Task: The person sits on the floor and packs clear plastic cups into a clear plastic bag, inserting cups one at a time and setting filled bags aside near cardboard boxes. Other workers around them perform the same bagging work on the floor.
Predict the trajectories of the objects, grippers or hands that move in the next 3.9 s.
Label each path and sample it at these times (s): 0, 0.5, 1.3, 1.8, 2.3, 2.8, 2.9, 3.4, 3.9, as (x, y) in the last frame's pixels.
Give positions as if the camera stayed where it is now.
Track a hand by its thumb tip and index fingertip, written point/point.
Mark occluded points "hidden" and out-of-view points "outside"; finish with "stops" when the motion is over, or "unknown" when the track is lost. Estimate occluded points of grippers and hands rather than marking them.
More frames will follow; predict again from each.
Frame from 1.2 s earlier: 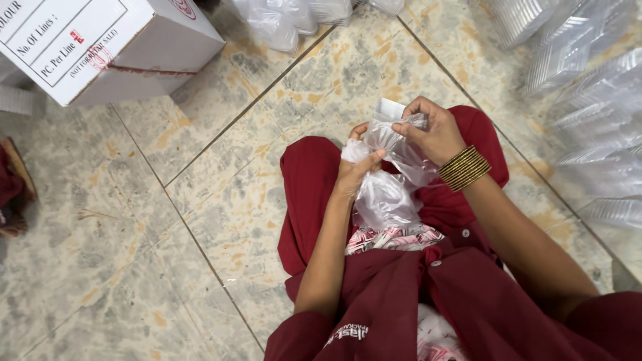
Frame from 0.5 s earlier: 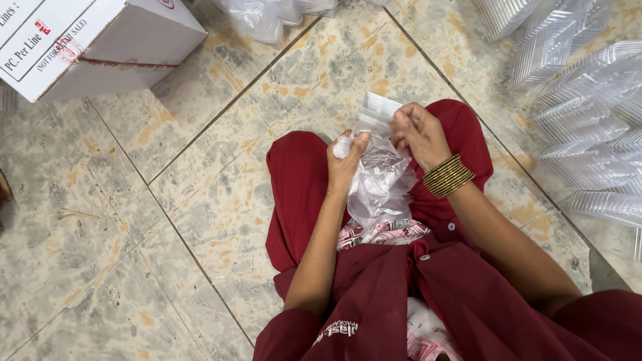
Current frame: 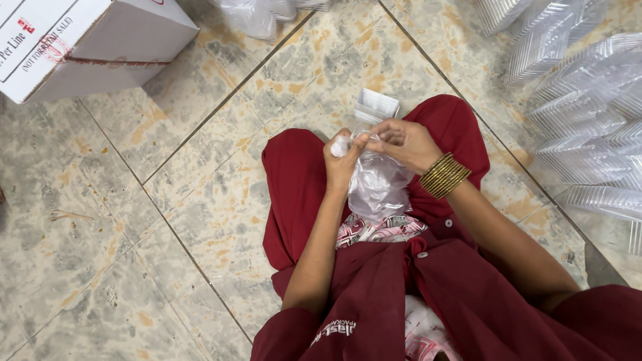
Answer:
clear plastic bag: (377, 178) (377, 179) (386, 184) (382, 181) (380, 188) (384, 186) (377, 190) (365, 180) (366, 131)
left hand: (362, 135)/(352, 150) (360, 132)/(355, 144) (374, 136)/(372, 143) (370, 136)/(370, 132) (367, 137)/(367, 140) (369, 134)/(376, 134) (372, 137)/(377, 134) (350, 143)/(355, 139) (357, 92)/(355, 89)
right hand: (378, 140)/(376, 137) (377, 140)/(377, 142) (386, 134)/(390, 133) (389, 132)/(388, 130) (382, 144)/(385, 137) (389, 131)/(390, 129) (391, 119)/(390, 121) (416, 136)/(413, 142) (406, 110)/(395, 94)

